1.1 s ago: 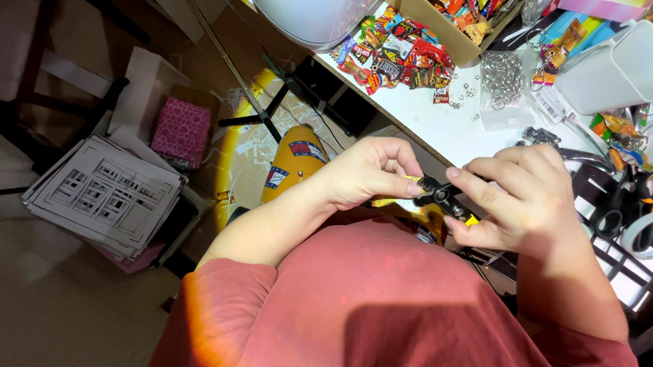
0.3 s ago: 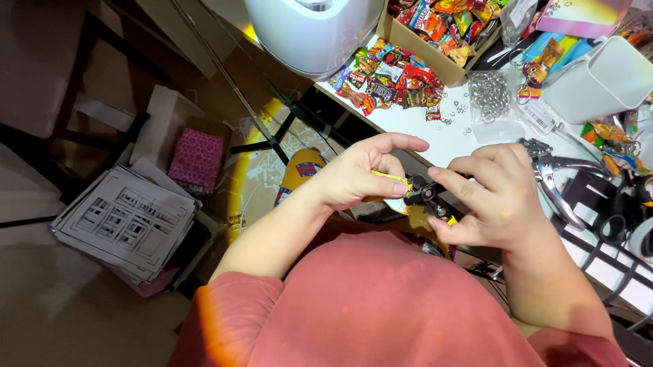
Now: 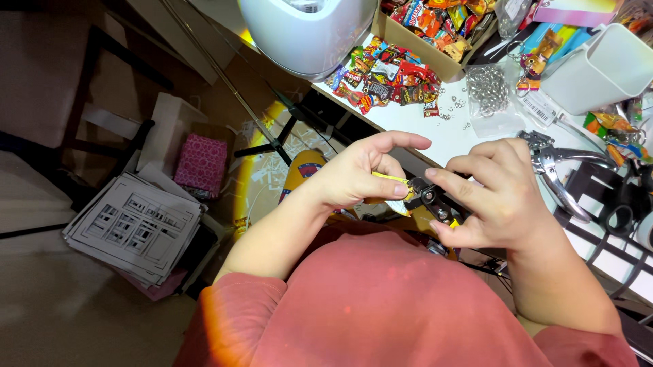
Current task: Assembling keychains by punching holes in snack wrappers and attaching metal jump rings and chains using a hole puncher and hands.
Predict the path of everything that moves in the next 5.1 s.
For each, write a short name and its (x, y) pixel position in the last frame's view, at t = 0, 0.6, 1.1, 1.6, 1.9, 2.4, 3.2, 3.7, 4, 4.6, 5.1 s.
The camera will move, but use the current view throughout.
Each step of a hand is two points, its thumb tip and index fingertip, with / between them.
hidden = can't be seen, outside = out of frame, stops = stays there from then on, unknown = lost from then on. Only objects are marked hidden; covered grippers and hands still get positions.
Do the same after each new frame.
yellow mini snack wrapper keychain: (395, 191) (393, 195) (390, 194) (389, 194) (390, 195) (389, 197) stops
black pliers with yellow handles: (443, 211) (440, 216) (438, 217) (436, 220) (435, 223) (436, 227) (432, 228) (431, 237) (431, 236) stops
left hand: (408, 193)/(427, 146) (402, 204)/(436, 143) (399, 202)/(435, 145) (397, 203)/(433, 145) (401, 205)/(437, 146) (400, 211)/(438, 153) (398, 215)/(439, 159) (398, 221)/(447, 165) stops
right hand: (427, 219)/(429, 175) (428, 223)/(427, 184) (424, 226)/(422, 184) (422, 226)/(422, 188) (421, 230)/(425, 187) (424, 237)/(423, 191) (420, 230)/(418, 197) (419, 248)/(419, 202) (418, 244)/(417, 204) (420, 236)/(420, 202) (423, 241)/(420, 204)

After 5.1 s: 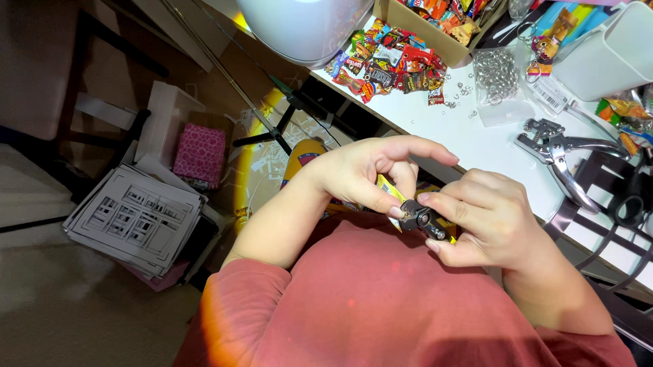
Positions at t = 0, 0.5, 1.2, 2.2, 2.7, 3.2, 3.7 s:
yellow mini snack wrapper keychain: (391, 198) (392, 197) (393, 189) (402, 198) (409, 199) (411, 192) (406, 190)
black pliers with yellow handles: (438, 228) (440, 228) (434, 205) (441, 221) (492, 226) (484, 265) (485, 262)
left hand: (402, 214)/(449, 160) (404, 215)/(450, 157) (408, 202)/(435, 141) (414, 217)/(448, 156) (418, 209)/(445, 165) (429, 196)/(446, 152) (416, 190)/(422, 173)
right hand: (426, 238)/(423, 199) (427, 225)/(425, 197) (427, 206)/(434, 171) (423, 224)/(439, 197) (500, 198)/(479, 181) (432, 213)/(413, 172) (446, 194)/(448, 202)

